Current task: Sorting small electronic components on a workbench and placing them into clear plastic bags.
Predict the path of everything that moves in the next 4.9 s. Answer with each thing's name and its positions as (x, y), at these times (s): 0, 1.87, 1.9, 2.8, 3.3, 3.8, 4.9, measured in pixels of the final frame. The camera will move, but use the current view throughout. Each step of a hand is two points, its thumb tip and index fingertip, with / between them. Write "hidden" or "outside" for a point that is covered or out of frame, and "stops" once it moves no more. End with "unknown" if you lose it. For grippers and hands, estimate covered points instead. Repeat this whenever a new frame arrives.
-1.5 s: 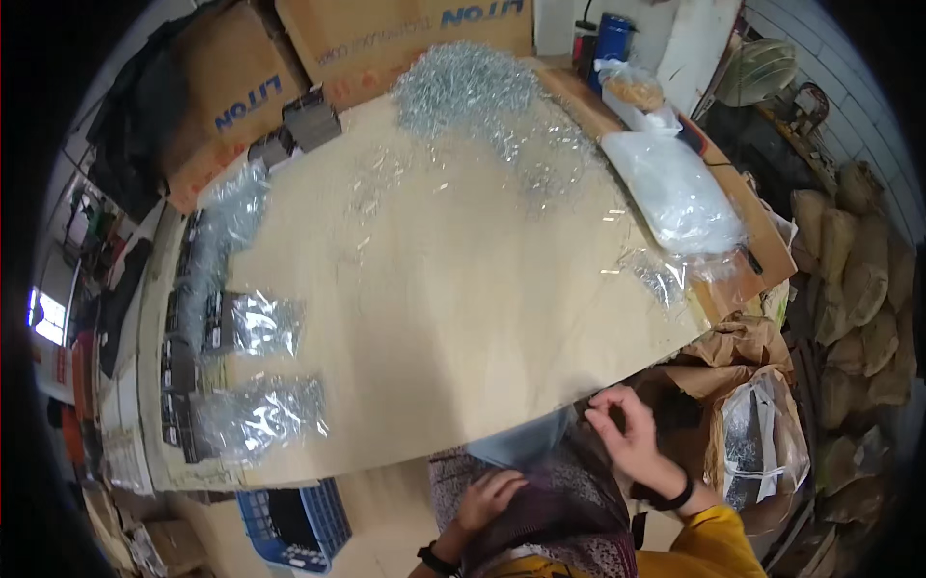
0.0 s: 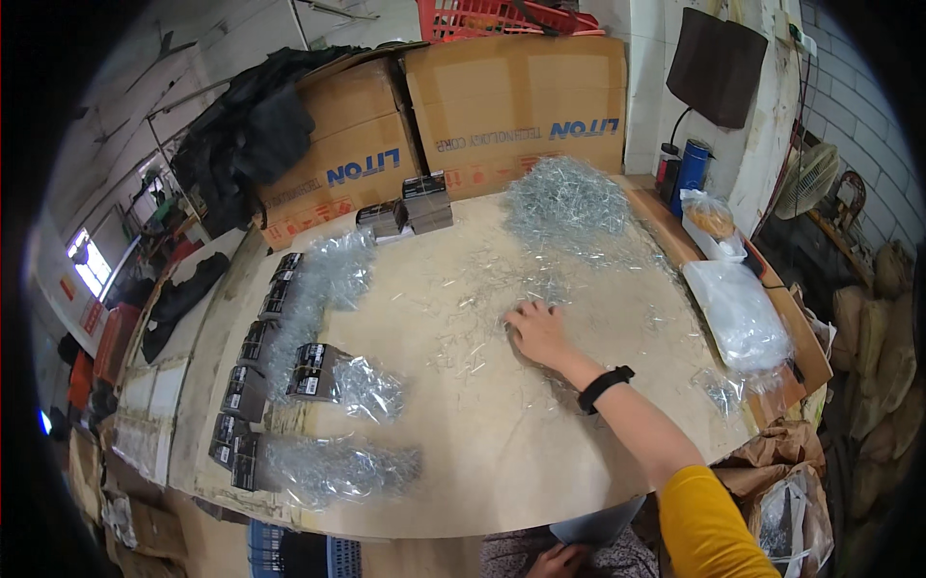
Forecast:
small clear plastic bag: hidden (582, 563) (583, 563) (581, 561) (588, 563) (600, 559) (591, 523)
bunch of small metal pins: (532, 301) (571, 480) (573, 486) (600, 545) (606, 551) (595, 561) (568, 528)
left hand: (582, 556)/(585, 551) (591, 564)/(588, 557) (592, 564)/(588, 557) (590, 565)/(589, 559) (591, 567)/(589, 562) (590, 574)/(590, 568) (584, 538)/(585, 511)
right hand: (515, 329)/(510, 314) (554, 495)/(557, 458) (554, 497)/(557, 462) (525, 462)/(511, 427) (623, 535)/(589, 532) (615, 559)/(607, 548) (605, 535)/(598, 514)

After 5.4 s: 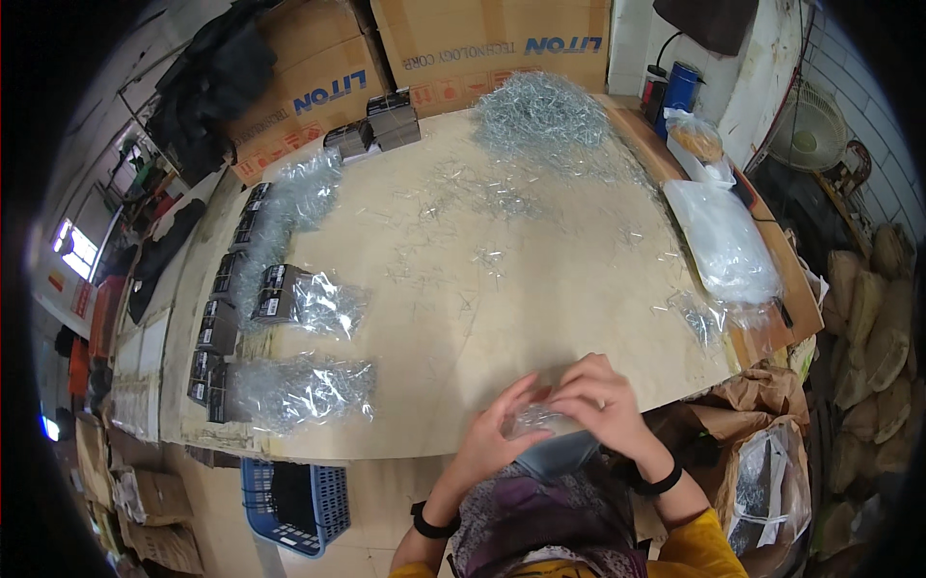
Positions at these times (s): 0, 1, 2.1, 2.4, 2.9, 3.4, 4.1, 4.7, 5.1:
small clear plastic bag: (535, 419) (520, 408) (329, 308) (329, 308) (329, 308) hidden hidden hidden hidden
small clear plastic bag: hidden hidden hidden (748, 290) (738, 336) (563, 465) (552, 462) (551, 487) (563, 506)
left hand: (546, 431)/(529, 374) (516, 411)/(508, 401) (478, 430)/(472, 408) (488, 433)/(486, 414) (524, 441)/(514, 414) (552, 470)/(548, 470) (525, 465)/(522, 467) (551, 469)/(545, 464) (541, 497)/(549, 486)
right hand: (555, 413)/(554, 401) (540, 400)/(538, 392) (748, 284)/(759, 271) (747, 294)/(749, 285) (748, 352)/(739, 347) (579, 438)/(578, 435) (593, 440)/(588, 432) (562, 478)/(569, 469) (572, 486)/(564, 478)

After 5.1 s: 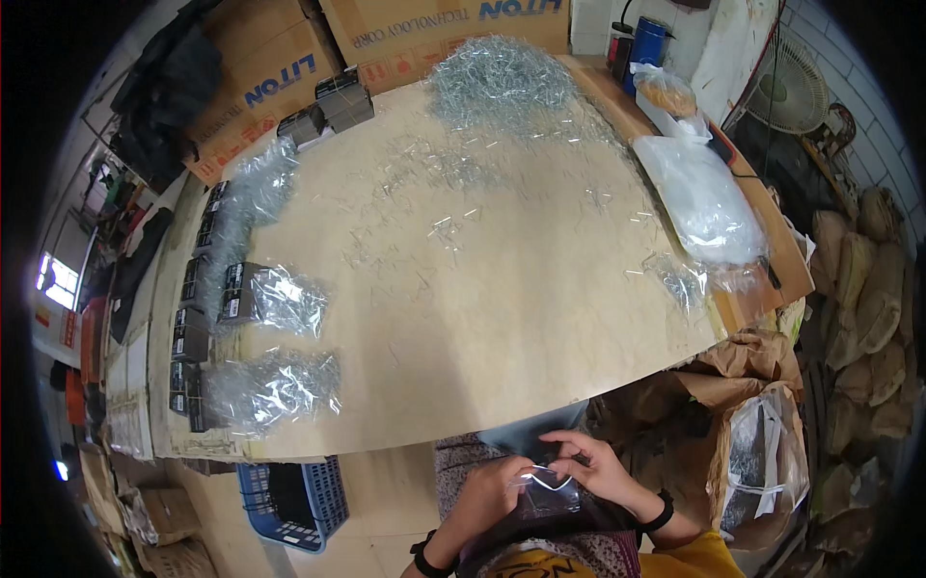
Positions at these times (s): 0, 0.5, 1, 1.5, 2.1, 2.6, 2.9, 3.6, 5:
small clear plastic bag: (546, 487) (548, 491) (535, 474) (521, 476) stops
bunch of small metal pins: (457, 171) (457, 171) (457, 171) (457, 171) (478, 216) (522, 192) (517, 212) (518, 207) (529, 311)
right hand: (554, 466)/(545, 458) (559, 472)/(562, 483) (555, 460)/(564, 445) (536, 293)/(531, 259) (495, 228)/(484, 221) (548, 174)/(553, 173) (534, 201)/(540, 184) (527, 202)/(524, 184) (528, 361)/(499, 323)

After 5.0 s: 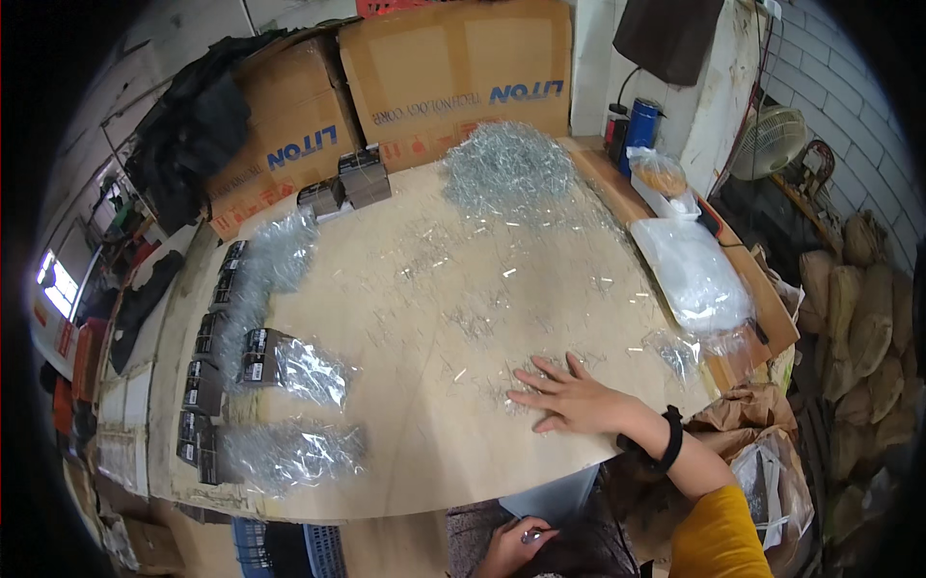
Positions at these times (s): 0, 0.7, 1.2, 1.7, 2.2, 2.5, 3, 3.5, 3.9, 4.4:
small clear plastic bag: (532, 536) (532, 539) (527, 539) (533, 538) (534, 542) (543, 539) (542, 541) (536, 527) (528, 477) (514, 466)
bunch of small metal pins: (538, 387) (526, 444) (559, 519) (559, 519) (563, 521) (556, 520) (554, 536) (534, 530) (526, 476) (520, 462)
left hand: (550, 535)/(547, 529) (553, 535)/(543, 530) (546, 538)/(541, 533) (549, 538)/(543, 534) (545, 540)/(542, 535) (547, 542)/(548, 538) (546, 542)/(546, 537) (548, 524)/(538, 512) (529, 482)/(526, 466) (504, 464)/(503, 450)
right hand: (539, 432)/(512, 399) (500, 468)/(492, 434) (590, 412)/(575, 381) (569, 434)/(536, 415) (586, 508)/(565, 500) (565, 541)/(566, 507) (562, 547)/(549, 531) (579, 527)/(561, 524) (561, 471)/(549, 443) (548, 444)/(545, 442)

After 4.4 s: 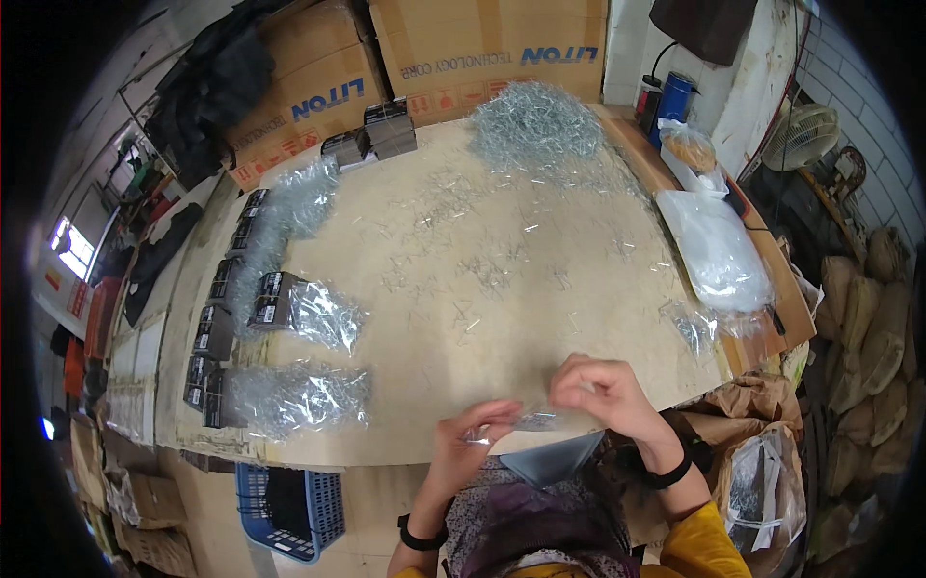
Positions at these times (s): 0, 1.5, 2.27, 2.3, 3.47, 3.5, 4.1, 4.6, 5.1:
small clear plastic bag: (521, 422) (370, 343) (347, 318) (347, 318) (347, 318) (347, 318) (347, 318) hidden hidden
small clear plastic bag: hidden hidden (523, 448) (525, 448) (549, 500) (552, 498) (555, 515) (535, 502) (538, 498)
bunch of small metal pins: hidden hidden hidden hidden (488, 274) (488, 274) (488, 274) (488, 274) (469, 248)
left hand: (510, 419)/(512, 405) (395, 347)/(384, 342) (525, 444)/(528, 419) (525, 447)/(525, 421) (548, 512)/(555, 504) (549, 511)/(555, 502) (541, 521)/(536, 519) (531, 508)/(535, 500) (544, 501)/(551, 493)
right hand: (557, 402)/(555, 400) (579, 358)/(579, 344) (540, 442)/(530, 440) (549, 433)/(536, 442) (577, 487)/(566, 493) (575, 489)/(566, 493) (565, 510)/(572, 510) (612, 438)/(626, 423) (437, 282)/(452, 223)

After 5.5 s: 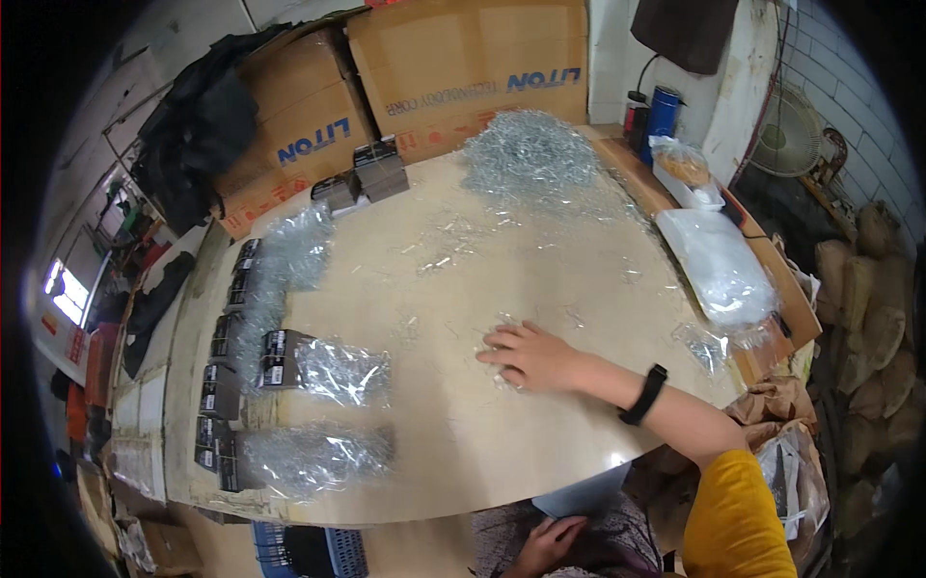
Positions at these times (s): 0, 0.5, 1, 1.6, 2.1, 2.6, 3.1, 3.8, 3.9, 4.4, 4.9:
small clear plastic bag: (570, 527) (566, 526) (572, 531) (568, 540) (577, 535) (569, 538) (574, 536) (584, 531) (585, 530) (587, 538) (583, 517)
bunch of small metal pins: (509, 354) (583, 408) (578, 435) (578, 491) (588, 518) hidden hidden (588, 518) (590, 517) (585, 518) (579, 518)
right hand: (506, 381)/(483, 361) (582, 325)/(558, 305) (556, 486)/(558, 426) (572, 527)/(572, 481) (607, 518)/(606, 512) (581, 505)/(576, 477) (594, 494)/(585, 474) (600, 527)/(599, 507) (601, 525)/(605, 504) (597, 542)/(588, 535) (603, 512)/(595, 500)

